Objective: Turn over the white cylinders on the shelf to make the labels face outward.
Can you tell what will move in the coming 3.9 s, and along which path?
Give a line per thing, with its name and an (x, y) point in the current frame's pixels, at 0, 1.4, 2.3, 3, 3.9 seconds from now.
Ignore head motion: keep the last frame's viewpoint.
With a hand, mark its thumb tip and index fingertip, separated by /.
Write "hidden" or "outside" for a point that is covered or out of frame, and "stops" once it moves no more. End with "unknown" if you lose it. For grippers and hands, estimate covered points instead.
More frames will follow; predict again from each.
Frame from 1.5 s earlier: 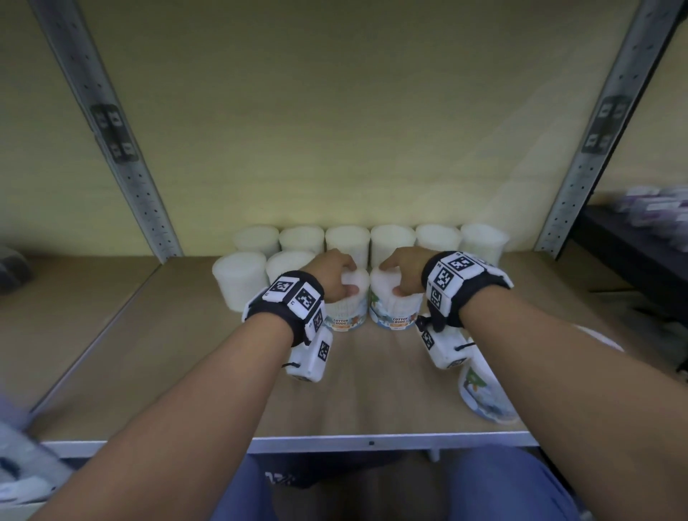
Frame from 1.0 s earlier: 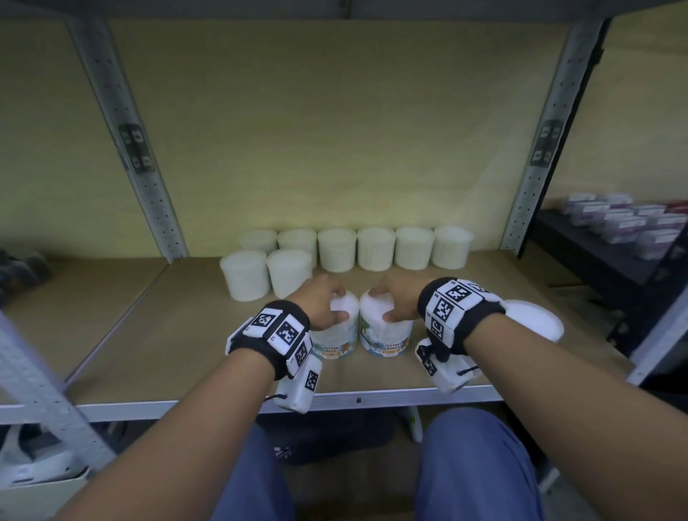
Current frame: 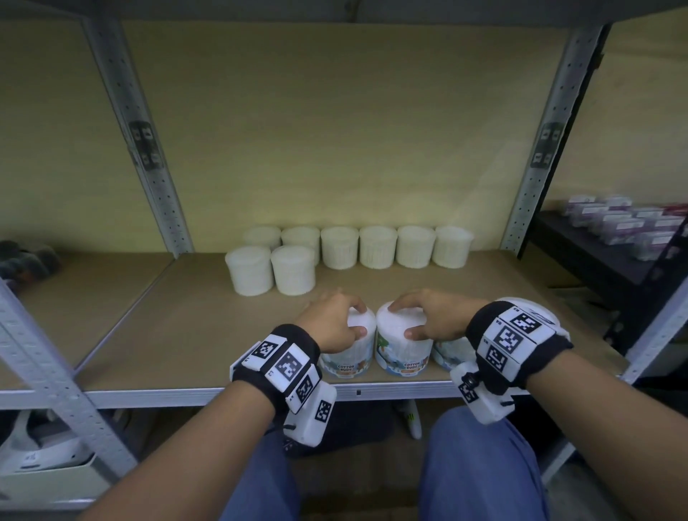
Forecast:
white labelled cylinder tub: (403, 342) (323, 267) stops
left hand: (365, 331)/(364, 309) (261, 254)/(252, 241) stops
right hand: (403, 333)/(389, 306) (281, 254)/(288, 240) (282, 259)/(287, 242) (280, 255)/(282, 242) (281, 256)/(288, 245)

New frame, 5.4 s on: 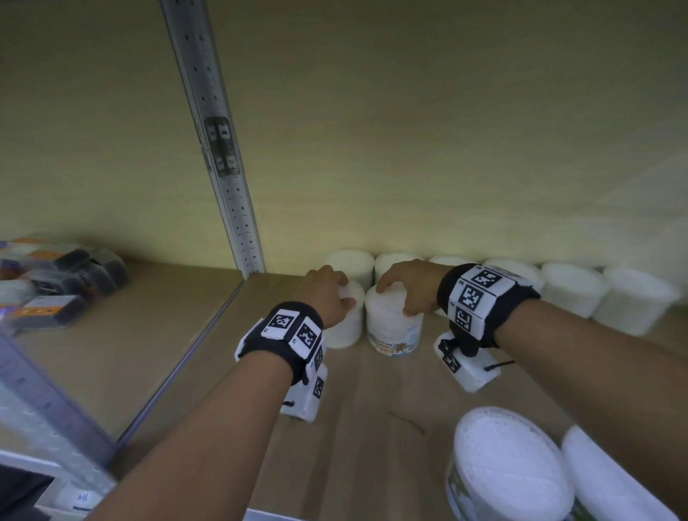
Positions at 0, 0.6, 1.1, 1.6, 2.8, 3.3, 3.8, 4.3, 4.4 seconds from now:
white labelled cylinder tub: (343, 318) (340, 318) (341, 320) (343, 322) (344, 320) (345, 319) (343, 321) (325, 363) (320, 372)
white labelled cylinder tub: (393, 321) (392, 322) (396, 323) (396, 324) (396, 323) (395, 322) (395, 324) (387, 360) (384, 369)
left hand: (354, 297)/(345, 278) (351, 298)/(344, 278) (324, 301)/(356, 288) (351, 302)/(344, 283) (330, 301)/(353, 278) (354, 299)/(341, 281) (344, 304)/(349, 279) (329, 341)/(335, 314) (322, 349)/(328, 320)
right hand: (405, 306)/(377, 284) (381, 310)/(381, 280) (381, 306)/(384, 277) (380, 308)/(388, 283) (380, 308)/(390, 281) (380, 309)/(388, 279) (381, 312)/(390, 286) (375, 340)/(377, 306) (374, 359)/(369, 318)

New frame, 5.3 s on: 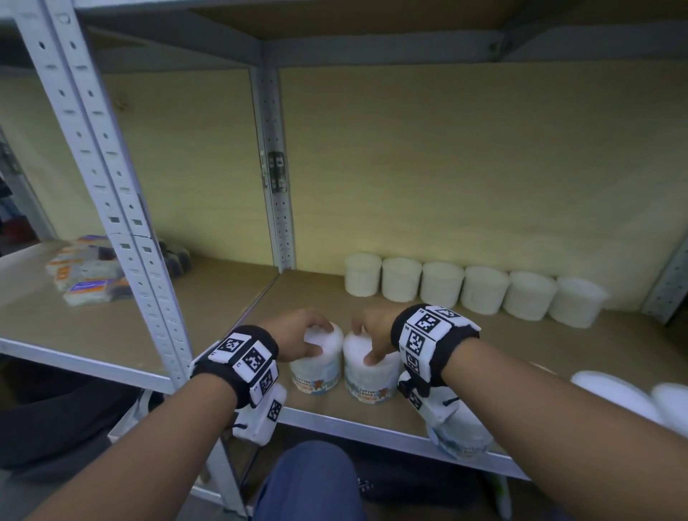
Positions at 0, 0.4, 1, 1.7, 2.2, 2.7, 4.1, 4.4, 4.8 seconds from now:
white labelled cylinder tub: (460, 430) (460, 430) (456, 413) (457, 398) (461, 394) (461, 394) hidden hidden hidden
white labelled cylinder tub: (316, 362) (328, 379) (336, 380) (338, 376) (341, 365) (341, 365) hidden hidden hidden
white labelled cylinder tub: (372, 370) (388, 388) (403, 388) (403, 388) (403, 388) (403, 388) hidden hidden hidden
left hand: (321, 346)/(331, 326) (336, 361)/(345, 339) (387, 365)/(385, 347) (388, 365)/(388, 347) (388, 351)/(383, 332) (482, 304)/(481, 285) (554, 289)/(540, 277) stops
right hand: (364, 360)/(363, 329) (383, 377)/(373, 342) (451, 401)/(439, 366) (450, 377)/(440, 349) (460, 357)/(456, 332) (563, 311)/(557, 297) (577, 288)/(583, 277) (598, 292)/(577, 279) (572, 287)/(589, 278)

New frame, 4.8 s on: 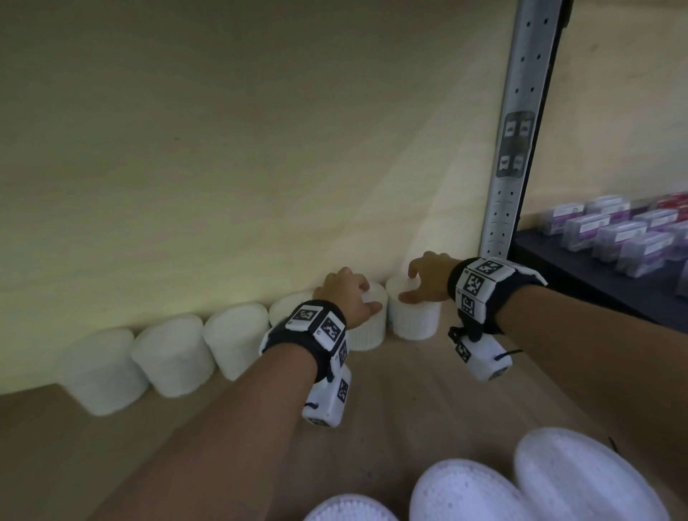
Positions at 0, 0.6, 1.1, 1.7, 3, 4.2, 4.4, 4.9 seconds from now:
left hand: (379, 304)/(365, 289) (381, 305)/(366, 288) (380, 305)/(365, 289) (380, 304)/(365, 288) (387, 304)/(359, 286) (372, 309)/(366, 280) (364, 310)/(372, 282) (371, 310)/(371, 284)
right hand: (397, 295)/(414, 273) (395, 293)/(410, 275) (428, 297)/(398, 289) (409, 298)/(401, 275) stops

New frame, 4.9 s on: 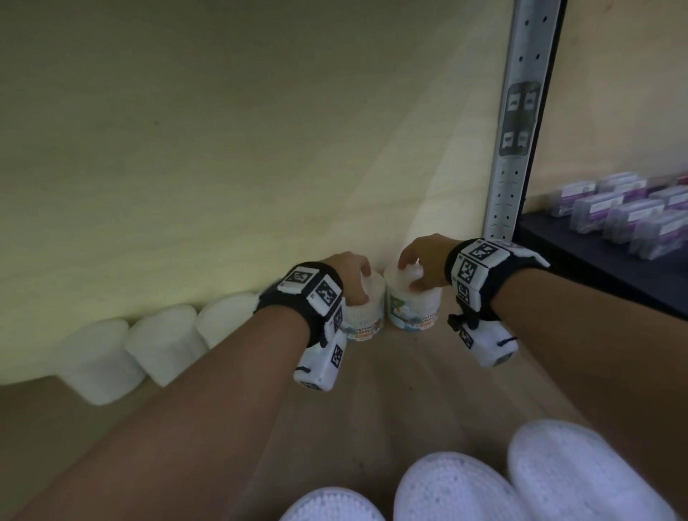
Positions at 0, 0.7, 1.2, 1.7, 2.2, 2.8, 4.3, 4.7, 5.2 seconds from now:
white labelled cylinder tub: (413, 300) (465, 375) (508, 419) (499, 413) stops
white labelled cylinder tub: (363, 309) (389, 389) (414, 410) (405, 424) stops
white labelled cylinder tub: (278, 308) (278, 308) (278, 308) (278, 308) (278, 308) (279, 325) stops
white labelled cylinder tub: (225, 316) (225, 316) (225, 316) (225, 316) (226, 341) (232, 338) stops
left hand: (366, 297)/(367, 270) (404, 369)/(401, 331) (431, 433)/(423, 373) (372, 387)/(362, 349) (237, 326)/(234, 296) (244, 311)/(236, 290) (244, 314)/(239, 295) stops
right hand: (406, 283)/(400, 263) (456, 347)/(449, 320) (494, 403)/(473, 349) (458, 349)/(442, 327) (314, 303)/(318, 285) (274, 306)/(297, 289) (267, 307)/(289, 280) (289, 307)/(276, 283) (274, 310)/(279, 280)

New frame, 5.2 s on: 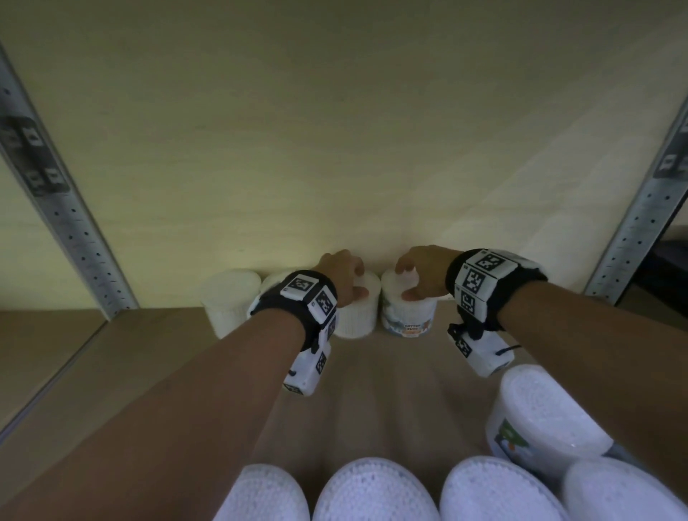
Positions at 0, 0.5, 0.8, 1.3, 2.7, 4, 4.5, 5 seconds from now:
white labelled cylinder tub: (407, 305) (409, 307) (408, 306) (408, 307) (409, 306) (433, 395) (443, 407) (441, 418)
white labelled cylinder tub: (356, 308) (354, 310) (354, 308) (355, 309) (356, 309) (368, 401) (373, 422) (367, 422)
left hand: (366, 289)/(358, 271) (357, 292)/(363, 274) (340, 280)/(367, 272) (366, 292)/(358, 269) (369, 288)/(355, 271) (374, 397)/(358, 366) (380, 419)/(363, 397) (265, 343)/(265, 312)
right hand: (398, 291)/(398, 265) (397, 294)/(397, 266) (399, 290)/(403, 268) (402, 297)/(406, 272) (401, 287)/(401, 261) (425, 399)/(395, 339) (446, 432)/(413, 363) (374, 340)/(373, 321)

